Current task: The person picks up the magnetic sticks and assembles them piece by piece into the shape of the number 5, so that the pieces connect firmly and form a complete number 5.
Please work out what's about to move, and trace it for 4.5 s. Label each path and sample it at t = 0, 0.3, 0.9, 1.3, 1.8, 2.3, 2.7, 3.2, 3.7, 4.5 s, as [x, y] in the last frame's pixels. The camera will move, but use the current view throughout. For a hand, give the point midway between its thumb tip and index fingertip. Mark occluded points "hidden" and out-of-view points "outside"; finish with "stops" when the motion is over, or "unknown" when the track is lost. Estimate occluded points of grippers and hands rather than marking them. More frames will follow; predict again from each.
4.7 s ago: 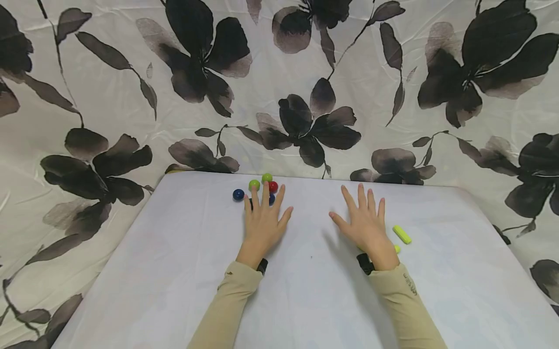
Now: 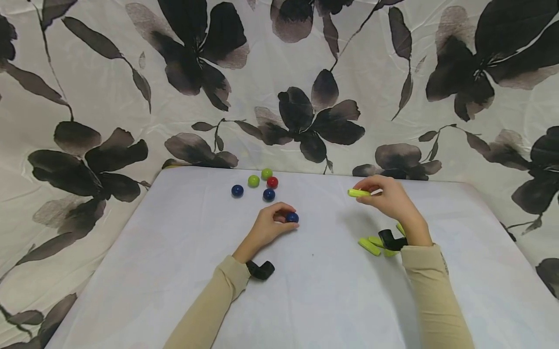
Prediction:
yellow-green magnetic stick: [359, 193] [340, 190] [317, 205] [311, 216] [308, 219] stops
right hand: [347, 194] [329, 190] [306, 205] [302, 216] [299, 219] [298, 219] [298, 220] [301, 210] [290, 191] [263, 197]

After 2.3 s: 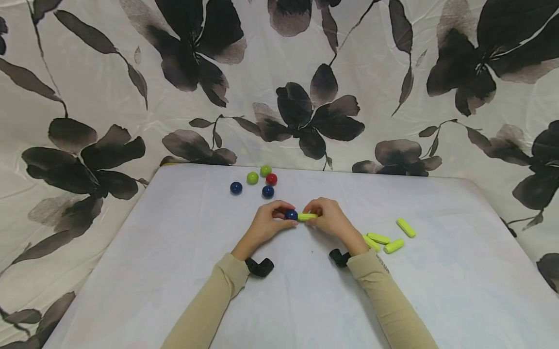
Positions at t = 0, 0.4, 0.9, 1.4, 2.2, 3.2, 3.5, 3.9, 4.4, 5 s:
blue magnetic ball: [267, 192] [267, 192] [267, 192] [267, 192] [268, 193] [278, 184] [295, 173] [317, 171] [329, 186] [329, 207]
right hand: [297, 217] [297, 217] [300, 207] [289, 188] [262, 194] [268, 186] [285, 175] [308, 171] [319, 186] [318, 208]

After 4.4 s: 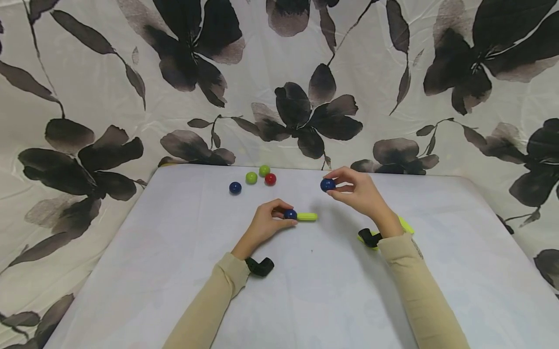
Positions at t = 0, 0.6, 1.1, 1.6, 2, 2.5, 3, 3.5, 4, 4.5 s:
blue magnetic ball: [328, 185] [328, 207] [328, 218] stops
right hand: [318, 186] [317, 208] [319, 218] [313, 220] stops

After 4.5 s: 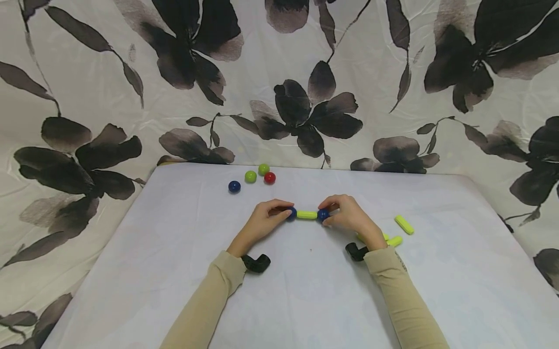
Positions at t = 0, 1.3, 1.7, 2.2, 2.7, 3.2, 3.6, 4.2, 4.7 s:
yellow-green magnetic stick: [404, 225] [404, 225] [404, 225] [405, 225] [404, 225] [397, 210] [382, 196] [349, 188] [320, 191]
right hand: [313, 215] [326, 200] [360, 195] [393, 217] [391, 223] [384, 206] [368, 193] [336, 184] [310, 186]

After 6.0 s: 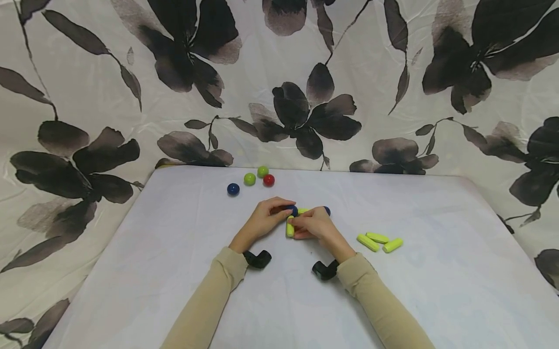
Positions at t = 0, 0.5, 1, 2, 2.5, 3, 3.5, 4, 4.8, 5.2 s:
left hand: [285, 207] [285, 207] [285, 207] [285, 207] [285, 206] [285, 206] [282, 203] [285, 206] [283, 203] [242, 179]
right hand: [283, 222] [288, 218] [304, 196] [312, 210] [312, 210] [312, 211] [312, 210] [304, 210] [286, 207] [285, 208]

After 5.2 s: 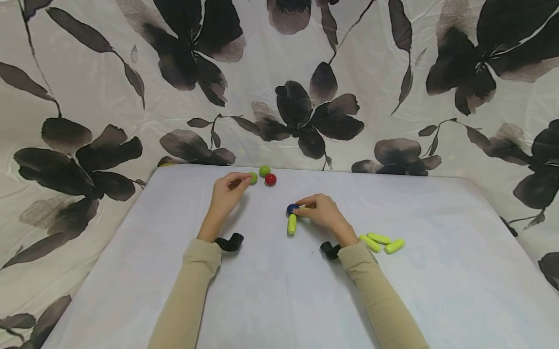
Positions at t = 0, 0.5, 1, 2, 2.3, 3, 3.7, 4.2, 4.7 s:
blue magnetic ball: [235, 188] [235, 188] [238, 197] [284, 241] [288, 243] stops
left hand: [244, 178] [227, 186] [238, 195] [282, 239] stops

